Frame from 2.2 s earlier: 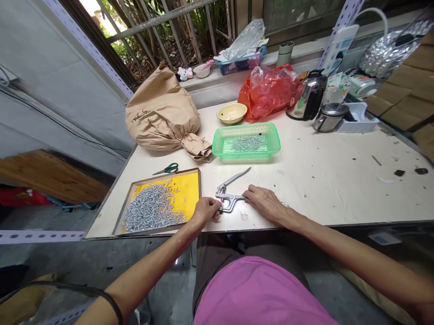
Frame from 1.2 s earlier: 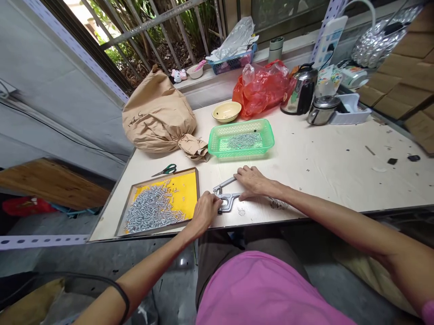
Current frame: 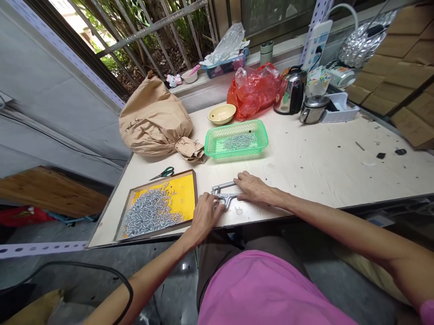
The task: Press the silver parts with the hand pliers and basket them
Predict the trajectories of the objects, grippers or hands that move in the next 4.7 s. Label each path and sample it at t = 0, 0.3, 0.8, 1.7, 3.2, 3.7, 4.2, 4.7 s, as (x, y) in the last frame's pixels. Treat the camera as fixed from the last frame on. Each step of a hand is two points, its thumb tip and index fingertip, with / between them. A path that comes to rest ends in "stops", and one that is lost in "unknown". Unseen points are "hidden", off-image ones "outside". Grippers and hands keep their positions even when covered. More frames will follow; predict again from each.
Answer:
silver hand press pliers: (227, 194) (235, 194) (234, 186) (230, 185) (224, 181) (232, 185) (235, 189) (236, 191)
small silver pin: hidden hidden hidden hidden (200, 189) (222, 194) (227, 200) (229, 201)
left hand: (223, 203)/(219, 198) (236, 198)/(237, 182) (238, 189)/(234, 188) (234, 211)/(237, 205) (201, 187)/(201, 189) (222, 192)/(221, 196) (231, 195)/(226, 202) (233, 197)/(228, 204)
right hand: (239, 198)/(238, 187) (240, 201)/(236, 185) (239, 186)/(240, 185) (250, 168)/(250, 172) (231, 179)/(236, 179) (244, 188)/(247, 191) (246, 190)/(249, 193) (248, 189)/(250, 193)

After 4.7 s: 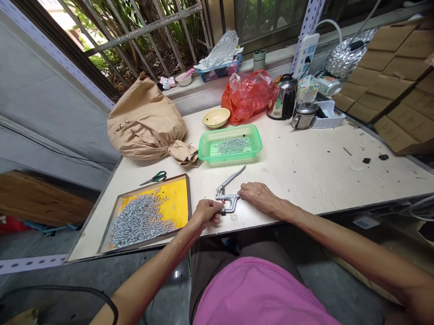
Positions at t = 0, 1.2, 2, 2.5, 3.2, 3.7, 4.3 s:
silver hand press pliers: (231, 196) (230, 196) (230, 198) (231, 199) (231, 200) (238, 199) (241, 196)
left hand: (228, 203)/(222, 210) (224, 205)/(222, 212) (225, 206)/(222, 214) (225, 209)/(223, 214) (222, 208)/(221, 214) (239, 202)/(241, 187) (241, 198)/(240, 199)
right hand: (243, 195)/(245, 198) (240, 201)/(234, 181) (242, 202)/(237, 183) (242, 181)/(243, 182) (244, 203)/(236, 187) (243, 205)/(236, 182) (241, 200)/(244, 197)

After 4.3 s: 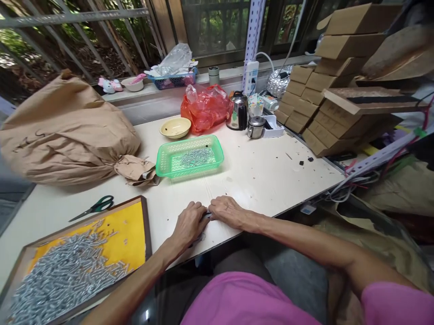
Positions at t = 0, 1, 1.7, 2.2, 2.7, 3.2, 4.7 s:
silver hand press pliers: (208, 215) (191, 228) (192, 232) (197, 224) (196, 225) (196, 226) (204, 213)
small silver pin: hidden hidden hidden (179, 236) (187, 239) (188, 241) hidden
left hand: (209, 217)/(208, 217) (211, 283)/(212, 277) (108, 247)/(114, 249) (178, 235)/(178, 241) (189, 236)/(183, 251) (193, 237)/(183, 248) (204, 219)/(201, 217)
right hand: (209, 219)/(212, 215) (192, 245)/(193, 248) (191, 168)/(184, 157) (210, 226)/(209, 224) (209, 226)/(210, 224) (209, 229)/(204, 215) (210, 216)/(212, 213)

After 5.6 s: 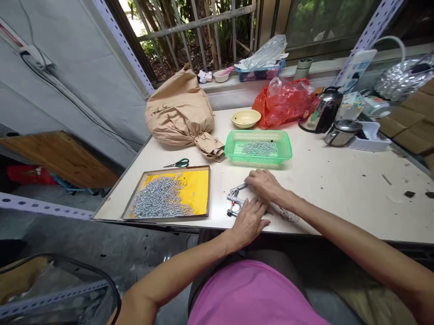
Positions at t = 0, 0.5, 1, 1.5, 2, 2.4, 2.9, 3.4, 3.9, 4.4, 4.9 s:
silver hand press pliers: (238, 199) (236, 207) (241, 205) (239, 200) (242, 199) (241, 201) (240, 200) (239, 200) (246, 201) (249, 192) (236, 190)
small silver pin: hidden hidden hidden (213, 194) (233, 205) (232, 208) (232, 209) (231, 209) hidden hidden hidden
left hand: (270, 221)/(271, 207) (195, 198)/(198, 197) (179, 191)/(182, 194) (211, 194)/(210, 199) (238, 201)/(227, 211) (239, 208)/(225, 214) (237, 206)/(226, 215) (236, 207)/(227, 215) (250, 208)/(253, 191) (252, 198)/(249, 195) (252, 205)/(253, 196)
right hand: (250, 185)/(248, 185) (226, 198)/(224, 200) (252, 178)/(251, 176) (255, 206)/(252, 205) (255, 205)/(255, 207) (253, 207)/(252, 197) (254, 208)/(251, 187) (253, 206)/(252, 190) (255, 209)/(253, 190) (255, 196)/(257, 193) (254, 197)/(256, 189)

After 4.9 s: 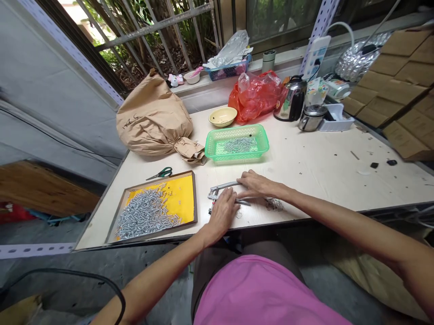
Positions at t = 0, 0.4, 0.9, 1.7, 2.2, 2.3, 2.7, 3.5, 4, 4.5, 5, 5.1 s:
silver hand press pliers: (223, 192) (220, 199) (221, 205) (223, 205) (223, 205) (223, 205) (223, 205) (223, 205) (223, 205) (223, 205) (223, 201) (225, 199)
left hand: (238, 205)/(239, 195) (248, 216)/(248, 203) (239, 220)/(240, 210) (168, 204)/(170, 204) (174, 218)/(173, 219) (172, 220)/(169, 224) (168, 218)/(167, 221) (172, 219)/(172, 225) (174, 218)/(171, 224) (180, 210)/(179, 214) (212, 207)/(211, 209) (217, 206)/(214, 210)
right hand: (239, 197)/(241, 188) (221, 191)/(221, 192) (205, 188)/(203, 193) (185, 196)/(184, 196) (164, 215)/(171, 218) (164, 215)/(171, 219) (164, 214)/(168, 219) (167, 216)/(169, 216) (168, 212)/(171, 217) (175, 206)/(176, 210) (236, 205)/(233, 202) (240, 202)/(238, 202)

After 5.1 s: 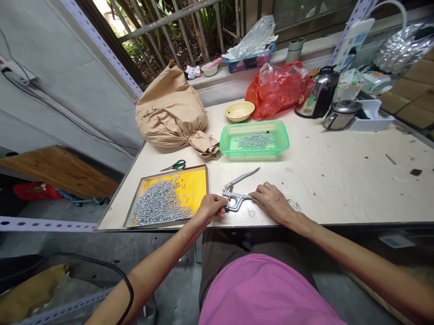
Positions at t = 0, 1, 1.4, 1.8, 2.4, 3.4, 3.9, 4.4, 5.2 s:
silver hand press pliers: (237, 195) (239, 198) (238, 199) (239, 198) (249, 197) (236, 199) (236, 202) (238, 205) (236, 201)
small silver pin: (227, 201) (232, 210) (232, 211) hidden hidden hidden hidden (226, 147) hidden
left hand: (230, 201)/(227, 204) (237, 212)/(230, 213) (238, 212)/(231, 215) (236, 207)/(231, 206) (252, 204)/(251, 191) (264, 216)/(268, 205) (262, 222)/(265, 212) (232, 212)/(236, 206) (214, 201)/(215, 204)
right hand: (254, 199)/(251, 198) (254, 207)/(247, 183) (252, 206)/(246, 181) (252, 203)/(252, 190) (258, 204)/(256, 192) (255, 178)/(256, 180) (228, 210)/(232, 212) (230, 153)/(228, 151) (252, 204)/(255, 208)

